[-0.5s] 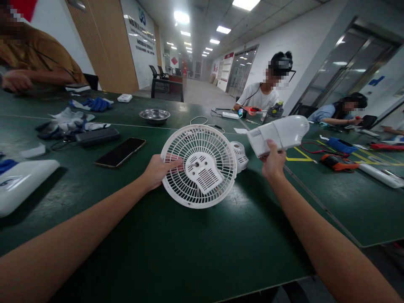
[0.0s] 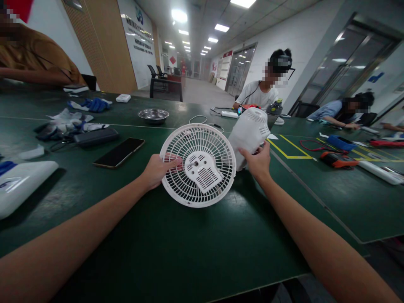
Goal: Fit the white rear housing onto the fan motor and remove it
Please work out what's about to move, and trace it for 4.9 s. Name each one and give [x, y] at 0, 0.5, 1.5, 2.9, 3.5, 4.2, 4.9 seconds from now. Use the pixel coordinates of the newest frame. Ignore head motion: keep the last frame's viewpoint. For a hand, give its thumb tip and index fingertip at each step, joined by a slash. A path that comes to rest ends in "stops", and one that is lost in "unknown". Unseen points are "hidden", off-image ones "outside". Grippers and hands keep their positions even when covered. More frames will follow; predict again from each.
white fan grille with motor: [198, 165] [198, 166] [200, 165] [195, 170] [191, 177] [190, 177] [193, 188]
stack of white rear housings: [249, 135] [253, 137] [263, 145] stops
white rear housing: hidden hidden [221, 150] hidden [221, 150] [229, 146] [205, 161]
left hand: [182, 161]/[182, 158] [181, 161]/[182, 158] [183, 160]/[182, 159] [158, 142]/[175, 149] [176, 156]/[182, 158] [176, 156]/[180, 157] [186, 170]/[190, 153]

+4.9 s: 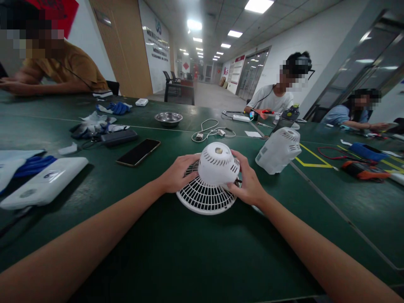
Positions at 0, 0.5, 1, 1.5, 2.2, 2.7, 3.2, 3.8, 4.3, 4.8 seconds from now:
white fan grille with motor: [206, 190] [205, 198] [206, 198] [207, 195] [211, 197] [212, 197] [212, 198] [204, 184] [214, 163] [214, 168]
white rear housing: [218, 164] [217, 167] [217, 167] [219, 167] [216, 169] [216, 168] [217, 170] [224, 163] [231, 159] [249, 154]
left hand: [199, 172]/[204, 156] [205, 183]/[206, 167] [206, 184]/[206, 167] [204, 180]/[206, 159] [208, 195]/[204, 146] [208, 195]/[206, 148] [205, 200]/[204, 150] [189, 154]/[192, 155] [192, 157]/[195, 156] [197, 163]/[195, 162]
right hand: [226, 184]/[230, 151] [223, 184]/[225, 153] [223, 185]/[226, 152] [222, 189]/[228, 154] [221, 196]/[229, 151] [221, 197]/[225, 155] [224, 198]/[227, 154] [226, 189]/[235, 147] [237, 168]/[221, 161] [247, 161]/[255, 145]

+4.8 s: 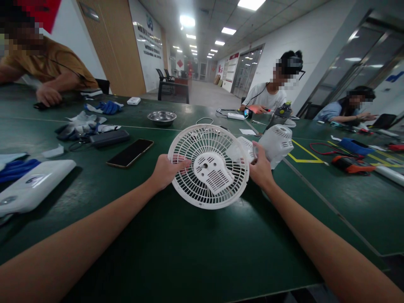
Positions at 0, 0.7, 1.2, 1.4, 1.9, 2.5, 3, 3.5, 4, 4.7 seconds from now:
white fan grille with motor: [208, 167] [200, 161] [201, 161] [201, 162] [199, 161] [200, 161] [200, 161] [201, 161] [201, 161] [204, 160]
stack of white rear housings: [276, 144] [273, 144] [274, 134] [256, 140] [285, 143] [276, 143] [271, 149] stops
white rear housing: [242, 151] [246, 162] [246, 162] [246, 162] hidden hidden hidden hidden hidden hidden
white rear housing: hidden hidden hidden hidden hidden hidden [281, 132] [266, 129] [233, 152] [228, 152]
left hand: [190, 162]/[189, 162] [185, 159]/[182, 158] [185, 159]/[183, 159] [185, 159]/[183, 158] [185, 159]/[182, 158] [185, 159]/[183, 158] [186, 159]/[183, 158] [185, 159]/[182, 158] [185, 159]/[183, 158] [185, 156]/[184, 157]
right hand: [241, 159]/[248, 142] [262, 155]/[283, 146] [262, 144]/[282, 140] [244, 153]/[261, 145] [275, 149]/[296, 146] [274, 147]/[285, 141] [275, 146]/[294, 135] [260, 148]/[283, 134] [230, 165]/[240, 156] [224, 165]/[220, 161]

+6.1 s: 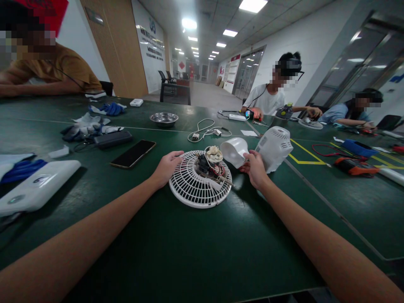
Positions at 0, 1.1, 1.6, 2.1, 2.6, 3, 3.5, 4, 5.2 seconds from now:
white fan grille with motor: [201, 177] [201, 191] [201, 195] [201, 195] [200, 195] [201, 194] [205, 191] [207, 196] [204, 191]
white rear housing: [235, 152] [212, 163] [210, 164] [211, 164] [211, 164] [211, 165] [208, 163] [212, 167] [218, 166]
left hand: [184, 158]/[186, 152] [198, 180]/[199, 155] [200, 181]/[201, 164] [203, 180]/[201, 162] [202, 180]/[202, 163] [201, 180]/[201, 163] [203, 187]/[197, 142] [206, 192]/[201, 144] [205, 181]/[203, 150]
right hand: [244, 154]/[245, 149] [223, 178]/[224, 151] [219, 180]/[221, 150] [218, 182]/[222, 151] [216, 182]/[222, 152] [216, 183]/[223, 156] [218, 186]/[222, 151] [221, 191]/[220, 153] [214, 184]/[226, 148]

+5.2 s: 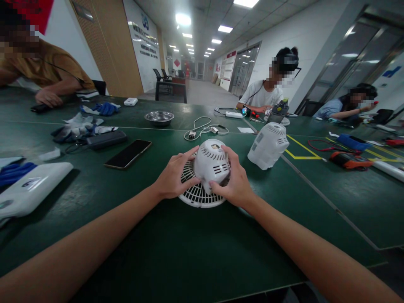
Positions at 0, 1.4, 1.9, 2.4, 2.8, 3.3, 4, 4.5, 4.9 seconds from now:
white fan grille with motor: [201, 189] [212, 164] [202, 159] stops
stack of white rear housings: [268, 146] [268, 146] [268, 142] [273, 137] [252, 135] [274, 139] [270, 144] stops
white rear housing: [212, 163] [239, 151] [246, 158] [246, 158] [246, 158] hidden hidden hidden hidden
white rear housing: hidden hidden hidden hidden hidden hidden [285, 122] [235, 150] [229, 150]
left hand: [201, 179]/[198, 147] [192, 166]/[190, 168] [185, 164]/[184, 164] stops
right hand: [211, 181]/[222, 145] [237, 155]/[242, 141] [258, 149]/[269, 136] [264, 146]/[282, 142] [243, 151]/[258, 140] [271, 147]/[286, 140] [273, 141]/[299, 130] [231, 160]/[239, 154] [234, 156]/[239, 152]

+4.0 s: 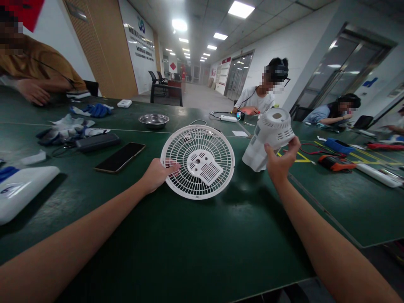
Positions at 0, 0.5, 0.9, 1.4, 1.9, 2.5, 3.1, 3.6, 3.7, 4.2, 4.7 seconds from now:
white fan grille with motor: [198, 162] [198, 162] [198, 162] [201, 165] [199, 171] [192, 182] [192, 182] [190, 191] [191, 192] [192, 200] [192, 200]
white rear housing: [275, 128] [229, 154] [223, 154] [223, 154] [223, 154] [223, 154] [225, 152] [205, 160] [202, 164] [203, 169] [201, 167]
right hand: [265, 146]/[289, 135] [226, 164]/[233, 157] [228, 160]/[233, 156] [221, 164]/[210, 170] [220, 170]/[231, 166] [215, 173]/[221, 166] [229, 159]/[236, 151] [212, 177]/[221, 149] [210, 181]/[215, 152] [212, 185]/[213, 154] [209, 183]/[210, 150]

